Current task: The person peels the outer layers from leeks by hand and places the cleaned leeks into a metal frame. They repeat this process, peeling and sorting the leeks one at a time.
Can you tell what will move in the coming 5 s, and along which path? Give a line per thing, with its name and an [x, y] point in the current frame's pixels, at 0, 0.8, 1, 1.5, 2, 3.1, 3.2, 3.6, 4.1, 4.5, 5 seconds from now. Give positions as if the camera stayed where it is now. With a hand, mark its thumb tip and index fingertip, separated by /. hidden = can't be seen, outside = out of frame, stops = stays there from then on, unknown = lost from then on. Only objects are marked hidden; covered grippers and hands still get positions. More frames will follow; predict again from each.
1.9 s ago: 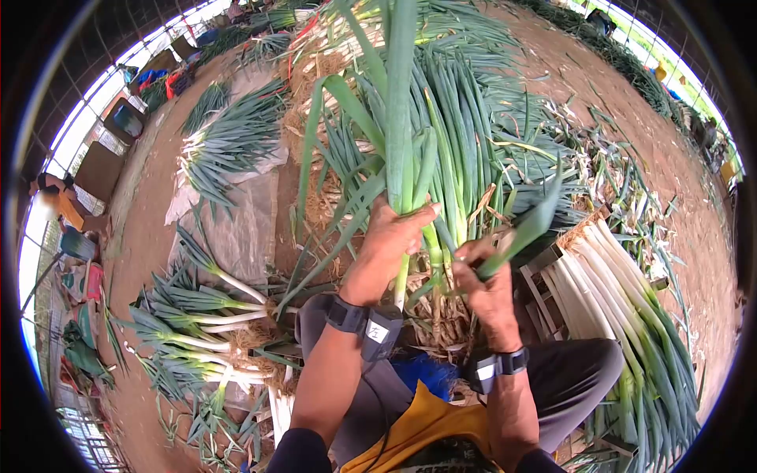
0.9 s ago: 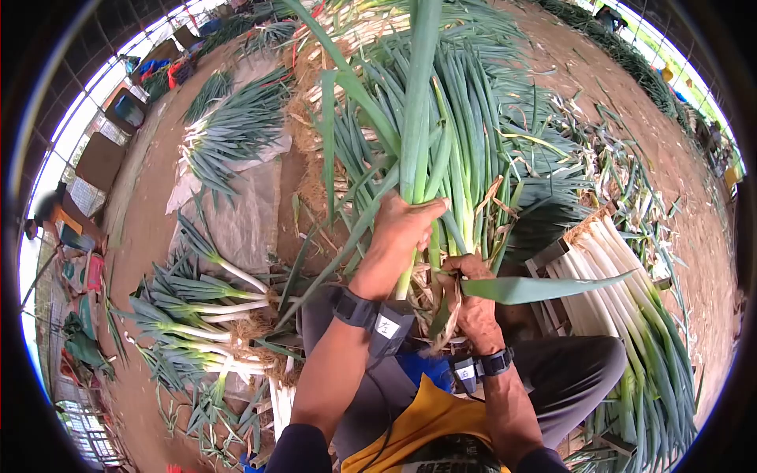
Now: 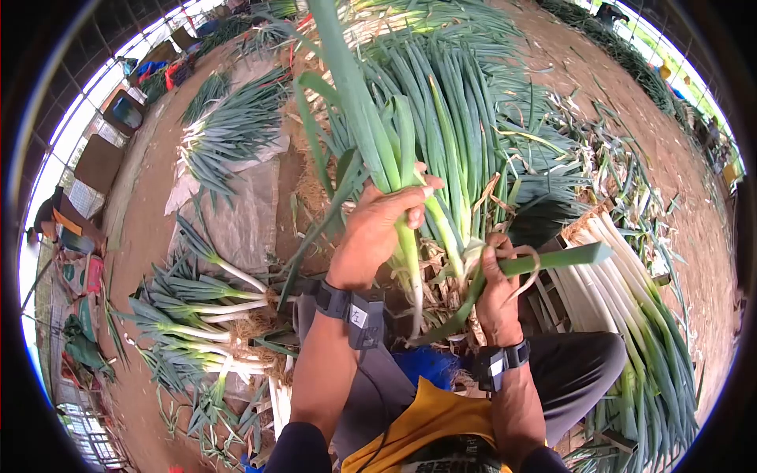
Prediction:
pair of leeks: [402, 189] [431, 200] [429, 202] [426, 197] [433, 203] [420, 198] [423, 198] [420, 197] [372, 176] [313, 169] [265, 166]
broad outer leek leaf: [526, 264] [538, 267] [531, 237] [497, 293] [523, 250] [512, 295] [510, 293] [510, 309] [484, 333] [450, 326] [474, 278]
left hand: [423, 190]/[426, 167] [465, 200]/[449, 189] [463, 199]/[445, 187] [454, 192]/[434, 180] [456, 198]/[435, 173] [450, 196]/[426, 166] [454, 196]/[429, 165] [446, 186]/[425, 165] [400, 161]/[373, 144] [316, 141]/[301, 149] [262, 140]/[252, 154]
right hand: [485, 246]/[486, 247] [454, 257]/[472, 244] [449, 256]/[466, 250] [445, 275]/[458, 275] [453, 255]/[466, 248] [447, 279]/[464, 253] [440, 269]/[455, 247] [444, 276]/[455, 274] [444, 317]/[444, 309] [455, 341]/[460, 335] [507, 266]/[511, 243]

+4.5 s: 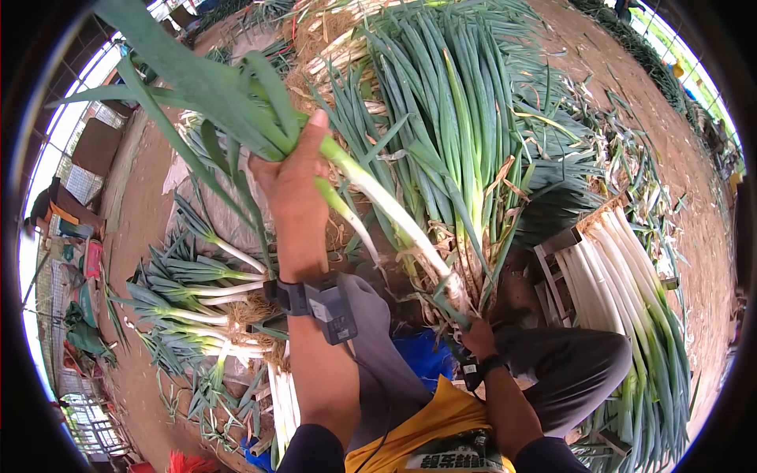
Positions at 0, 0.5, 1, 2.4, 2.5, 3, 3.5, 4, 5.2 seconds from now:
pair of leeks: [315, 148] [257, 146] [281, 148] [303, 156] [304, 155] [355, 166] [324, 148] [366, 154] [392, 163]
broad outer leek leaf: [455, 313] [485, 268] hidden hidden hidden hidden hidden hidden hidden
left hand: [318, 115]/[301, 124] [254, 115]/[242, 131] [278, 116]/[265, 126] [286, 124]/[283, 117] [292, 127]/[288, 117] [357, 143]/[347, 124] [323, 115]/[308, 116] [388, 124]/[350, 121] [423, 136]/[385, 120]
right hand: [461, 330]/[465, 323] [521, 257]/[525, 232] [510, 253]/[522, 212] [480, 285]/[474, 292] [476, 286]/[473, 293] [462, 301]/[460, 301] [532, 266]/[537, 263] [498, 259]/[513, 230] [476, 256]/[488, 249]

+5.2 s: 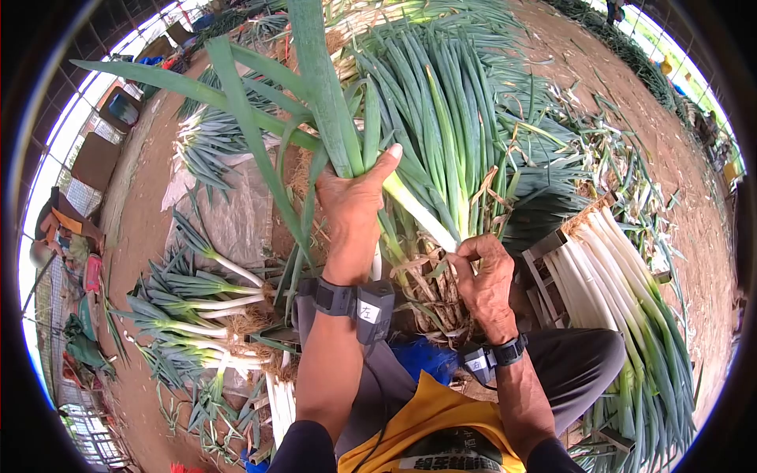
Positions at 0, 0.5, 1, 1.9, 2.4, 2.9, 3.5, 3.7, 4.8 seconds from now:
pair of leeks: [371, 175] [370, 176] [359, 171] [335, 173] [337, 172] [339, 175] [341, 175] [345, 164] [374, 177]
left hand: [397, 149]/[364, 137] [396, 152]/[367, 142] [377, 146]/[342, 138] [346, 144]/[312, 143] [352, 143]/[316, 143] [354, 146]/[322, 147] [357, 145]/[324, 146] [358, 142]/[337, 139] [388, 151]/[380, 140]
right hand: [455, 259]/[466, 251] [456, 265]/[456, 260] [464, 303]/[463, 296] [481, 269]/[488, 261] [495, 272]/[497, 262] [482, 264]/[490, 259] [492, 268]/[496, 262] [493, 272]/[500, 265] [476, 314]/[476, 299]

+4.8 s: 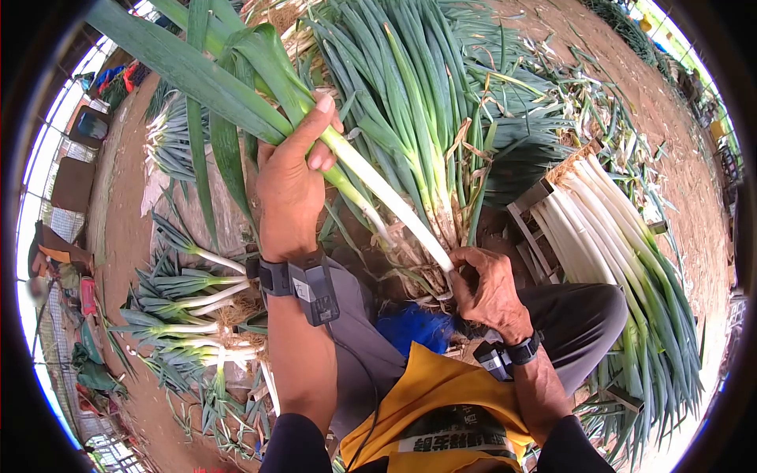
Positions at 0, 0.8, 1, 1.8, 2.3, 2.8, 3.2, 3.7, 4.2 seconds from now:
pair of leeks: [319, 137] [328, 141] [327, 139] [296, 134] [294, 138] [295, 139] [292, 136] [289, 134] [347, 144]
blue mesh cloth: [416, 328] [416, 328] [416, 328] [416, 328] [416, 328] [416, 328] [408, 330] [463, 249] [388, 258]
left hand: [326, 104]/[319, 95] [334, 108]/[331, 99] [330, 108]/[330, 95] [291, 105]/[296, 87] [282, 109]/[288, 88] [285, 111]/[289, 87] [287, 109]/[285, 87] [295, 111]/[287, 88] [369, 125]/[365, 107]
right hand: [458, 276]/[457, 260] [458, 285]/[455, 273] [456, 288]/[453, 275] [460, 271]/[472, 265] [466, 270]/[479, 267] [458, 308]/[459, 298] [415, 340]/[409, 335] [489, 248]/[490, 222] [370, 215]/[383, 190]

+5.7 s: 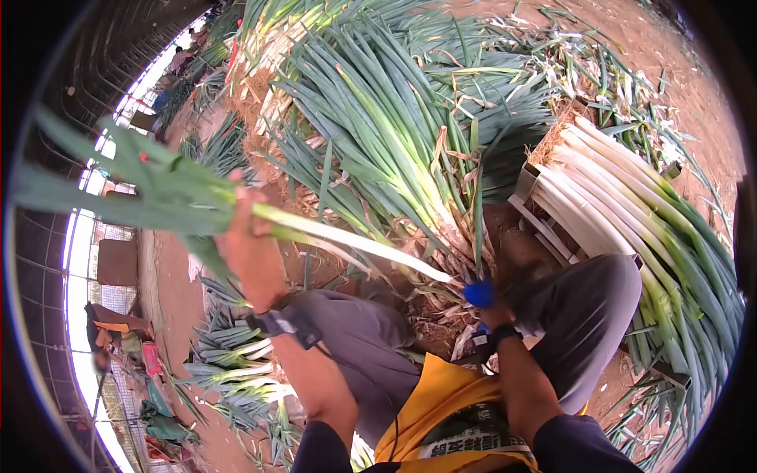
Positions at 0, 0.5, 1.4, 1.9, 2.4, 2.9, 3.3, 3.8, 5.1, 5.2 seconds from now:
pair of leeks: [248, 213] [223, 233] [327, 196] [442, 191] [406, 252] [339, 259] [121, 354] [177, 452] hidden hidden
blue mesh cloth: [478, 292] [448, 344] stops
left hand: [240, 192]/[234, 176] [192, 226]/[195, 205] [289, 195]/[312, 177] [379, 203]/[394, 185] [407, 219]/[432, 216] [335, 217]/[366, 229] [69, 371]/[76, 355] [185, 457]/[180, 453] [290, 213]/[302, 218] [299, 206]/[311, 213]
right hand: [478, 303]/[480, 295] [421, 317]/[421, 296] [528, 162]/[503, 147] [504, 83]/[466, 84] [428, 121]/[396, 127] [329, 218]/[333, 153] [439, 236]/[438, 230] [431, 268]/[434, 262] [440, 236]/[452, 215] [439, 240]/[451, 212]

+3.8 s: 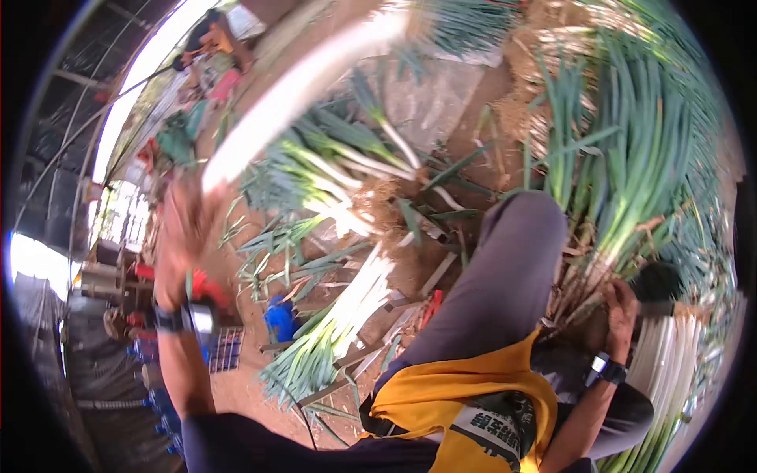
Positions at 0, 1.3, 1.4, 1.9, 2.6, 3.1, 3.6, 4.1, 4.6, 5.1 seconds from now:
thick single leek: [627, 201] [624, 215] [625, 217] [632, 214] [647, 183] [644, 194] [661, 192] [658, 197] [604, 145] [587, 124]
long outer leek leaf with white sheath: hidden hidden hidden hidden hidden hidden hidden hidden [679, 265] [595, 273]
left hand: [218, 198]/[212, 187] [657, 176]/[649, 183] [658, 178]/[649, 186] [648, 183]/[639, 190] [644, 164]/[637, 177] [649, 167]/[648, 175] [672, 209]/[667, 202] [679, 186]/[673, 201] [631, 126]/[628, 153] [613, 94]/[620, 128]
right hand: [609, 288]/[609, 286] [594, 266]/[611, 264] [591, 267]/[612, 262] [601, 260]/[604, 256] [629, 248]/[628, 230] [614, 279]/[623, 258] [659, 238]/[650, 237] [648, 232]/[651, 226] [663, 261]/[660, 259] [576, 314]/[590, 308]

